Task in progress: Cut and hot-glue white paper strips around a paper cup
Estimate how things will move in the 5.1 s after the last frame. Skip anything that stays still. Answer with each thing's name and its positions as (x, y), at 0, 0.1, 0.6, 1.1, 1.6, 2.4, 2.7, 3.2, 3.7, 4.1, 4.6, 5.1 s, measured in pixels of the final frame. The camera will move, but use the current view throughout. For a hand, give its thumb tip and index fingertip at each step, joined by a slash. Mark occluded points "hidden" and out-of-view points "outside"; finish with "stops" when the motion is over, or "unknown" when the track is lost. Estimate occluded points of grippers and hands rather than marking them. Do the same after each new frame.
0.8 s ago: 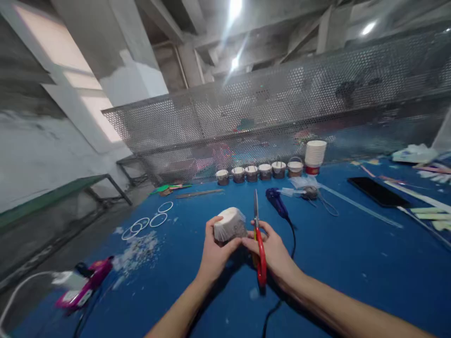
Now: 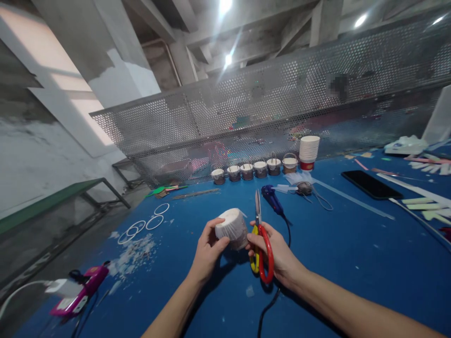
paper cup with white fringe: (232, 229) (230, 229) (225, 230) (224, 231) (209, 225) (213, 228) (214, 227) stops
red and yellow scissors: (261, 238) (259, 239) (256, 242) (259, 245) (247, 268) (247, 266) (248, 266) (247, 266) (248, 267) (247, 266) (250, 265) (253, 262)
left hand: (227, 238)/(223, 224) (228, 237)/(221, 227) (227, 237)/(218, 227) (223, 231)/(213, 226) (207, 226)/(196, 224) (212, 231)/(201, 225) (212, 231)/(201, 225) (212, 229)/(202, 226) (212, 230)/(202, 227) (213, 229)/(203, 226) (214, 229)/(204, 221) (216, 229)/(209, 220)
right hand: (245, 233)/(250, 225) (243, 234)/(248, 226) (238, 242)/(246, 227) (240, 243)/(246, 230) (233, 279)/(235, 270) (235, 277)/(234, 267) (234, 277)/(234, 267) (234, 277)/(234, 267) (234, 276)/(234, 268) (232, 276)/(234, 270) (235, 275)/(238, 274) (236, 271)/(241, 270)

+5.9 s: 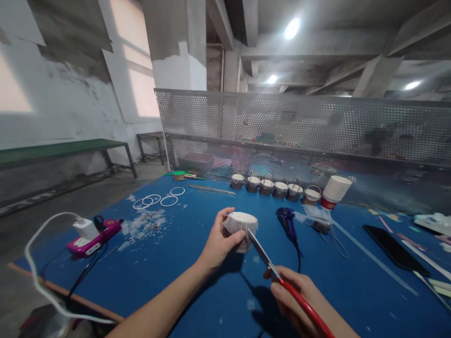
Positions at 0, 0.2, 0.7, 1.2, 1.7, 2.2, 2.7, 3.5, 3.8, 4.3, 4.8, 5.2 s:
paper cup with white fringe: (240, 228) (242, 230) (238, 226) (242, 230) (245, 232) (247, 237) (248, 239) (249, 242) (249, 244) (249, 249) (250, 257) (251, 266)
red and yellow scissors: (280, 281) (282, 278) (287, 288) (296, 277) (295, 277) (297, 275) (296, 272) (299, 271) (298, 270) (303, 275) (303, 276) (300, 281)
left hand: (243, 231)/(233, 211) (245, 234)/(236, 213) (241, 227)/(232, 210) (245, 232)/(239, 211) (249, 237)/(243, 212) (252, 243)/(246, 219) (253, 245)/(249, 219) (254, 256)/(253, 222) (254, 259)/(255, 224) (253, 270)/(259, 230) (251, 278)/(260, 237) (251, 288)/(263, 245)
right hand: (271, 281)/(263, 285) (271, 278)/(266, 282) (278, 294)/(273, 296) (285, 281)/(282, 287) (285, 282)/(282, 289) (287, 282)/(284, 288) (286, 277)/(283, 284) (291, 278)/(290, 286) (290, 269)/(287, 286) (295, 278)/(299, 298) (294, 281)/(300, 303) (291, 292)/(297, 309)

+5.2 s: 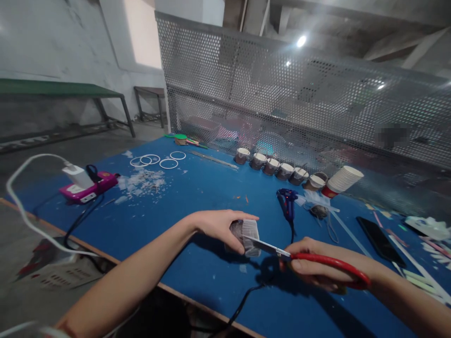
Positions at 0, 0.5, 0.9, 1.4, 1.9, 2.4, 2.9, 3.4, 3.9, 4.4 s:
paper cup with white fringe: (246, 236) (245, 238) (244, 236) (245, 206) (241, 200) (237, 190) (251, 206) (259, 210) (252, 208) (238, 191)
red and yellow scissors: (295, 256) (291, 257) (289, 255) (295, 271) (260, 206) (262, 250) (277, 232) (279, 233) (272, 233) (271, 246)
left hand: (244, 255)/(260, 219) (240, 259)/(257, 221) (242, 256)/(259, 219) (248, 222)/(247, 188) (250, 216)/(242, 186) (243, 201)/(226, 175) (251, 219)/(241, 193) (245, 213)/(240, 191) (251, 220)/(236, 184) (243, 200)/(225, 173)
right hand: (286, 265)/(285, 277) (284, 261)/(284, 280) (282, 262)/(284, 279) (282, 288)/(274, 271) (255, 209)/(254, 195) (257, 256)/(247, 237) (261, 225)/(269, 214) (275, 224)/(268, 217) (267, 222)/(260, 219) (267, 241)/(251, 235)

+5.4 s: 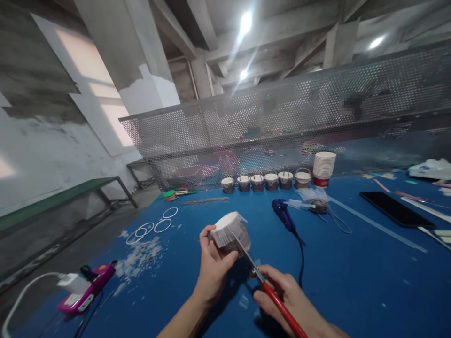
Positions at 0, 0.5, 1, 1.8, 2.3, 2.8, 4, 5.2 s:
paper cup with white fringe: (231, 232) (232, 233) (231, 232) (232, 233) (233, 233) (232, 233) (237, 235) (240, 238)
red and yellow scissors: (264, 284) (266, 282) (267, 281) (269, 281) (273, 277) (273, 276) (283, 272) (290, 272)
left hand: (236, 251)/(214, 229) (239, 251)/(216, 230) (238, 251)/(215, 229) (238, 250)/(218, 228) (235, 250)/(218, 223) (237, 250)/(219, 225) (238, 251)/(224, 222) (241, 258)/(231, 222)
right hand: (250, 295)/(249, 289) (250, 291)/(249, 286) (252, 289)/(251, 289) (255, 289)/(253, 287) (264, 285)/(257, 286) (262, 282)/(258, 281) (272, 277)/(269, 279) (279, 270)/(276, 283)

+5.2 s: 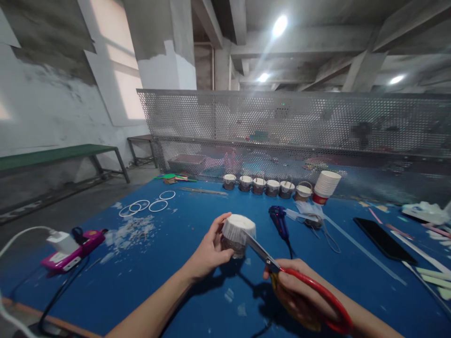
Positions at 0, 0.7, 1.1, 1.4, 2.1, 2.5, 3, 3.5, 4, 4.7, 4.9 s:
paper cup with white fringe: (238, 234) (240, 238) (242, 241) (243, 245) (242, 251) (242, 257) (242, 266) (242, 269) (241, 246) (229, 221) (226, 220)
red and yellow scissors: (283, 275) (289, 273) (290, 271) (294, 273) (295, 276) (296, 276) (295, 281) (292, 281) (298, 305) (294, 296) (302, 286)
left hand: (236, 252)/(231, 216) (236, 257)/(237, 217) (234, 261)/(240, 220) (233, 265)/(242, 223) (232, 271)/(247, 227) (232, 277)/(250, 234) (230, 286)/(255, 243) (230, 286)/(256, 245) (235, 264)/(244, 224) (230, 237)/(216, 204) (230, 235)/(214, 203)
right hand: (275, 271)/(265, 282) (280, 278)/(276, 286) (284, 280)/(286, 292) (287, 287)/(293, 293) (288, 279)/(283, 294) (291, 289)/(295, 301) (292, 302)/(301, 307) (287, 296)/(306, 310) (294, 334)/(295, 310) (300, 297)/(285, 290) (307, 288)/(289, 277)

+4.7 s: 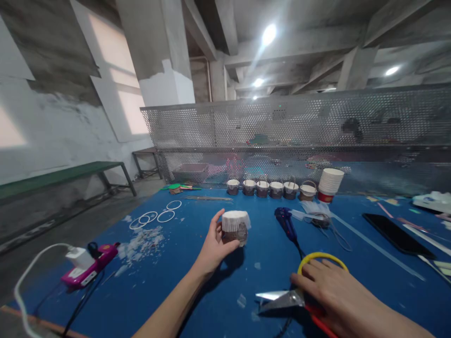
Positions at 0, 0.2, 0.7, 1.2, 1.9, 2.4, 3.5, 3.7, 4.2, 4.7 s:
paper cup with white fringe: (235, 226) (233, 225) (227, 224) (229, 224) (228, 225) (233, 228) (236, 229) (236, 230) (239, 231) (241, 232)
red and yellow scissors: (307, 299) (314, 288) (298, 279) (282, 266) (279, 274) (271, 286) (270, 280) (271, 279) stops
left hand: (238, 241)/(222, 210) (238, 239)/(220, 209) (234, 234)/(216, 211) (233, 234)/(219, 210) (237, 237)/(215, 212) (237, 242)/(220, 212) (242, 245)/(224, 220) (244, 245)/(225, 220) (245, 245)/(227, 221) (246, 248)/(228, 221)
right hand: (313, 299)/(298, 293) (320, 289)/(301, 278) (301, 284)/(283, 267) (267, 271)/(266, 256) (265, 277)/(263, 277) (261, 297)/(257, 282) (256, 283)/(256, 278) (258, 279)/(256, 276) stops

